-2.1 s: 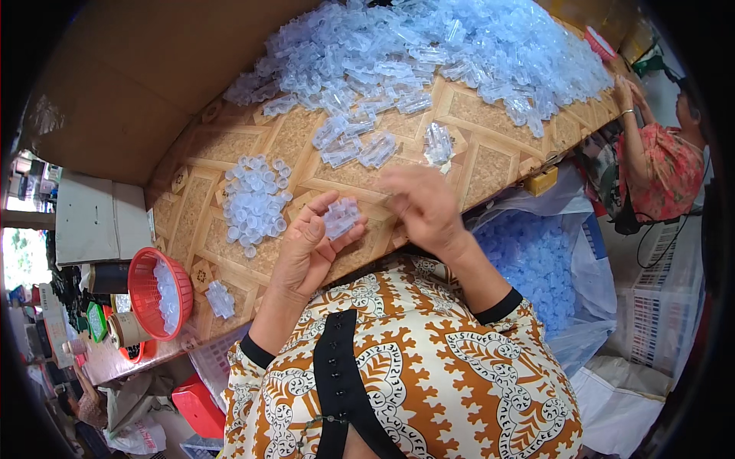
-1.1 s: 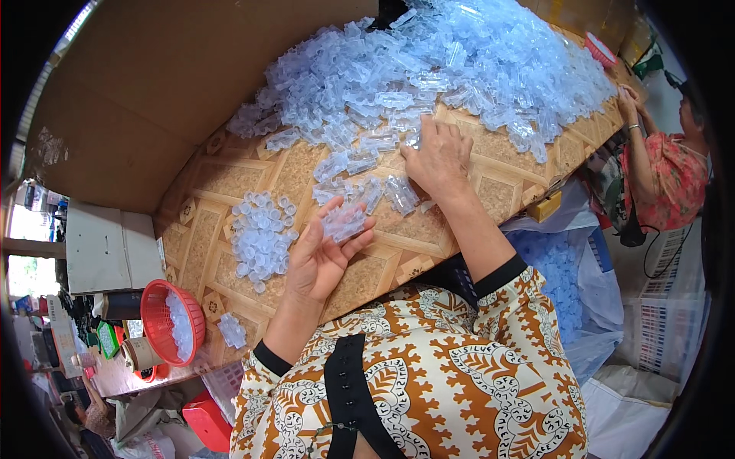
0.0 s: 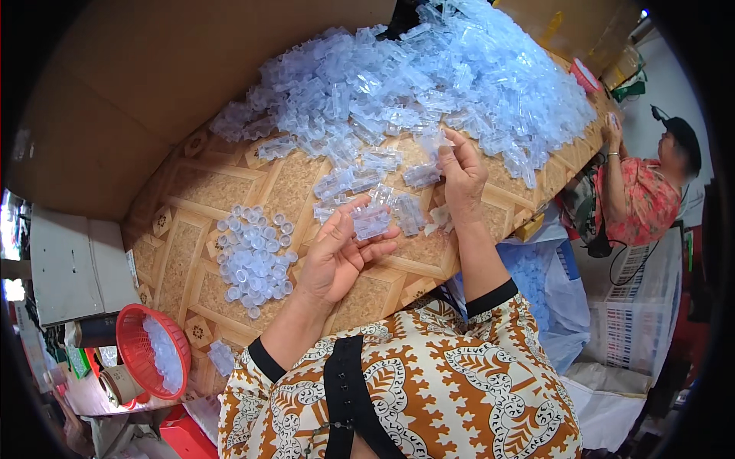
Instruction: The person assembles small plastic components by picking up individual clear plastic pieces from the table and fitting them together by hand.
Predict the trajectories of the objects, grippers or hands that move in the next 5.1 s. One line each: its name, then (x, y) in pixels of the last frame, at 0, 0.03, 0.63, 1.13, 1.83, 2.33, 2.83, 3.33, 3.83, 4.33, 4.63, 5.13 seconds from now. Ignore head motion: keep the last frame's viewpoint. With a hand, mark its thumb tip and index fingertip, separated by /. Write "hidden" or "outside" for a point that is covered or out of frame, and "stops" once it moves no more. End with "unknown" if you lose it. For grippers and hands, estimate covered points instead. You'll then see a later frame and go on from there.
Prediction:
clear plastic shell half: (371, 221) (371, 222) (369, 221) (328, 216) (325, 213) (328, 213) (335, 215) (343, 224) (353, 229) stops
clear plastic shell half: hidden hidden (387, 159) (382, 153) (335, 199) (349, 199) (342, 211) hidden hidden hidden hidden hidden
clear plastic shell half: hidden hidden hidden hidden hidden hidden hidden hidden (344, 155) (366, 145) (383, 171) (383, 171)
left hand: (343, 211)/(368, 198) (345, 211)/(369, 198) (341, 210)/(368, 199) (334, 232)/(318, 192) (344, 235)/(313, 186) (336, 237)/(313, 190) (355, 252)/(320, 194) (357, 255)/(329, 206) (366, 256)/(345, 211) (364, 259)/(343, 213) (362, 260)/(343, 213) (359, 253)/(340, 214)
right hand: (442, 148)/(441, 136) (446, 146)/(445, 135) (397, 161)/(397, 141) (387, 161)/(387, 150) (354, 228)/(323, 166) (360, 241)/(338, 166) (355, 253)/(333, 179) (382, 185)/(369, 154) (353, 165)/(340, 138) (373, 146)/(367, 128) (395, 145)/(386, 132) (402, 154)/(395, 125)

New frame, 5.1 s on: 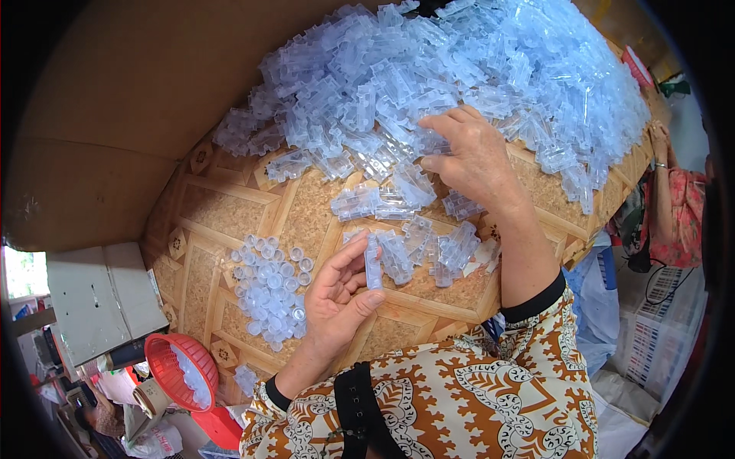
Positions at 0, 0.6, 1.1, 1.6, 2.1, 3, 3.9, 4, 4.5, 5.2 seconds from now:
clear plastic shell half: (373, 262) (374, 257) (382, 249) (386, 241) (394, 248) (391, 251) (387, 256) (386, 257) (382, 256) (394, 258)
clear plastic shell half: (431, 141) (409, 145) (465, 163) (475, 198) hidden hidden hidden hidden hidden hidden
clear plastic shell half: hidden hidden hidden hidden (449, 121) (427, 230) hidden hidden hidden hidden
clear plastic shell half: hidden hidden hidden hidden hidden hidden (476, 117) (471, 114) (490, 141) hidden
left hand: (381, 293)/(362, 240) (381, 289)/(362, 236) (391, 274)/(370, 226) (397, 265)/(379, 222) (406, 274)/(389, 230) (405, 281)/(372, 225) (399, 286)/(374, 236) (400, 286)/(377, 237) (394, 282)/(373, 235) (405, 286)/(389, 240)
right hand: (437, 159)/(429, 121) (420, 171)/(401, 121) (492, 175)/(482, 138) (474, 208)/(481, 190) (447, 132)/(481, 113) (461, 263)/(428, 184) (476, 145)/(483, 117) (476, 135)/(478, 116) (513, 133)/(503, 130) (499, 164)/(524, 155)

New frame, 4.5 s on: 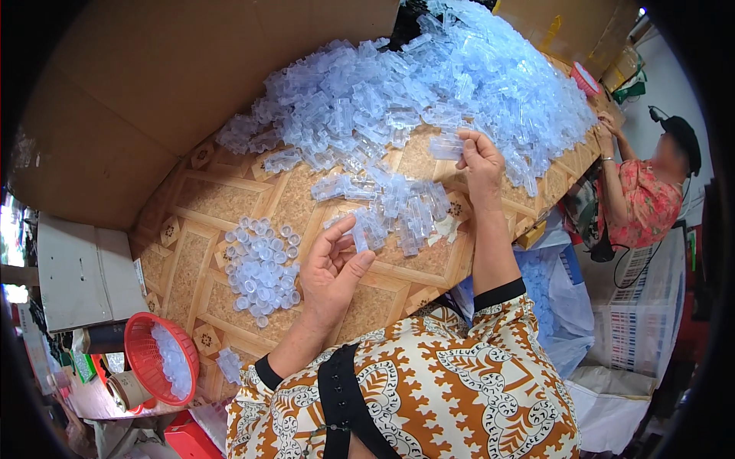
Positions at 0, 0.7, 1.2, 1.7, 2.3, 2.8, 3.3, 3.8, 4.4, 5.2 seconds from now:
clear plastic shell half: (359, 234) (370, 233) (366, 222) (360, 225) (362, 229) (366, 230) (366, 229) (364, 228) (362, 231) (343, 280)
clear plastic shell half: hidden (462, 164) (396, 203) (367, 221) (370, 226) (373, 227) (373, 226) (369, 226) (367, 230) (346, 279)
left hand: (371, 256)/(352, 217) (381, 255)/(366, 220) (371, 247)/(353, 203) (374, 255)/(352, 205) (376, 259)/(355, 208) (381, 262)/(362, 213) (379, 260)/(362, 213) (376, 259)/(361, 214) (371, 258)/(361, 219) (359, 289)/(337, 262)
right hand: (465, 140)/(457, 139) (455, 169)/(477, 160) (406, 222)/(416, 167) (377, 252)/(373, 195) (383, 259)/(374, 200) (386, 260)/(378, 198) (387, 255)/(377, 197) (384, 254)/(373, 200) (373, 255)/(367, 210) (357, 295)/(349, 268)

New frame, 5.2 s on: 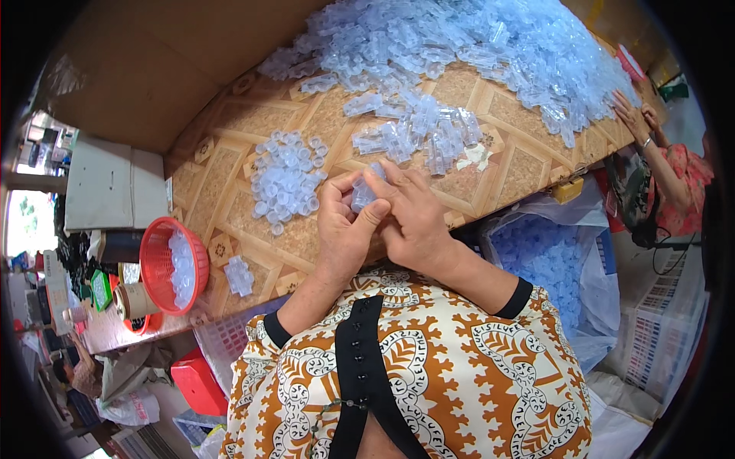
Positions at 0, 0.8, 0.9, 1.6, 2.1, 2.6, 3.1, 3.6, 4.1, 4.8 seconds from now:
clear plastic shell half: (366, 190) (314, 237) (316, 239) (334, 243) (343, 239) (344, 238) (347, 240) (370, 244) (373, 249) (243, 235)
clear plastic shell half: (370, 189) (315, 234) (318, 236) (336, 242) (344, 238) (345, 237) (348, 239) (370, 243) (373, 248) (244, 234)
left hand: (382, 201)/(363, 176) (326, 234)/(310, 216) (328, 235)/(312, 218) (353, 240)/(330, 213) (363, 240)/(338, 204) (360, 240)/(345, 206) (356, 239)/(347, 204) (369, 241)/(368, 199) (373, 246)/(381, 208) (256, 248)/(251, 229)
right hand: (379, 209)/(373, 174) (335, 172)/(329, 162) (331, 172)/(329, 162) (346, 227)/(338, 221) (354, 228)/(348, 220) (355, 228)/(355, 214) (355, 219)/(351, 207) (376, 228)/(358, 211) (380, 236)/(362, 221) (378, 211)/(368, 191)

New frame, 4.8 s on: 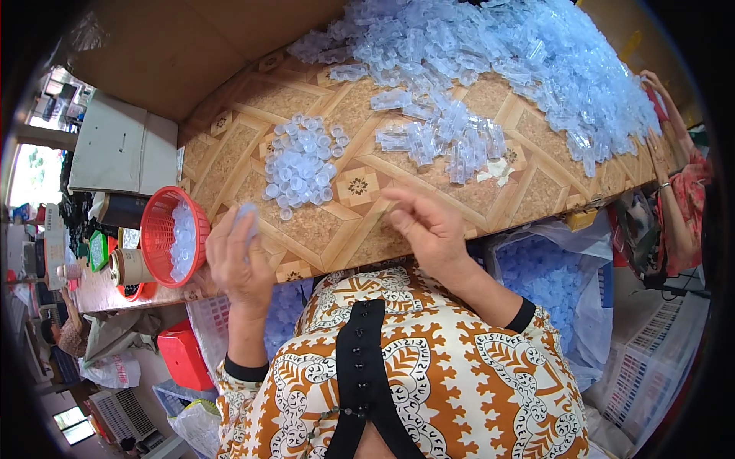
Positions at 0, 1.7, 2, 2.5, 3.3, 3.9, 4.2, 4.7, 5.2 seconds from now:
clear plastic shell half: (246, 220) (228, 249) stops
clear plastic shell half: (247, 219) (229, 248) stops
clear plastic shell half: hidden (392, 177) (386, 175) (411, 170) (418, 195) (416, 180) (418, 182) (416, 183) (411, 180)
clear plastic shell half: hidden (460, 142) (454, 147) (444, 155) (431, 165) (426, 172) (450, 161) hidden hidden
left hand: (258, 238)/(256, 216) (380, 198)/(372, 170) (383, 197)/(372, 178) (409, 198)/(404, 165) (421, 220)/(413, 175) (430, 209)/(408, 153) (428, 207)/(410, 153) (423, 209)/(411, 155) (422, 207)/(407, 155)
right hand: (393, 216)/(385, 193) (487, 157)/(468, 116) (490, 147)/(444, 134) (480, 153)/(433, 140) (466, 164)/(425, 147) (444, 185)/(423, 148) (450, 185)/(456, 141) (480, 125)/(478, 103) (478, 105)/(477, 96)

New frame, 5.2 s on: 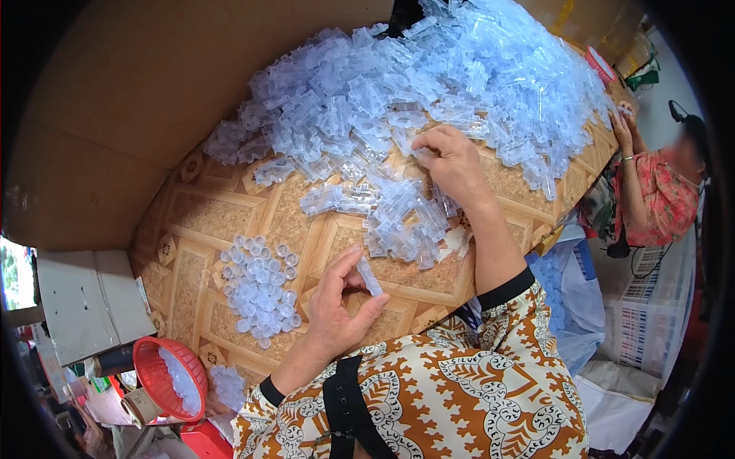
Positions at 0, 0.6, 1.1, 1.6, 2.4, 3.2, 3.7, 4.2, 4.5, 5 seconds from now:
clear plastic shell half: (369, 277) (370, 277) (371, 275) (362, 263) (363, 263) (367, 270) (361, 269) (343, 253) (357, 239) (353, 248)
clear plastic shell half: hidden (411, 136) (417, 137) (466, 142) hidden hidden hidden hidden hidden hidden
clear plastic shell half: hidden hidden hidden hidden (482, 176) (414, 225) hidden hidden hidden hidden
clear plastic shell half: hidden hidden hidden hidden hidden hidden hidden (463, 118) (429, 143) (425, 147)
left hand: (385, 298)/(358, 252) (384, 299)/(360, 253) (383, 296)/(360, 249) (375, 284)/(351, 240) (376, 283)/(350, 238) (386, 291)/(353, 246) (377, 289)/(348, 247) (359, 269)/(327, 232) (373, 257)/(343, 218) (368, 266)/(340, 227)
right hand: (422, 156)/(419, 147) (423, 142)/(414, 131) (425, 147)/(425, 133) (474, 149)/(475, 142) (474, 180)/(493, 164) (419, 252)/(420, 202) (458, 171)/(456, 150) (471, 126)/(471, 110) (434, 154)/(432, 138) (432, 160)/(431, 142)

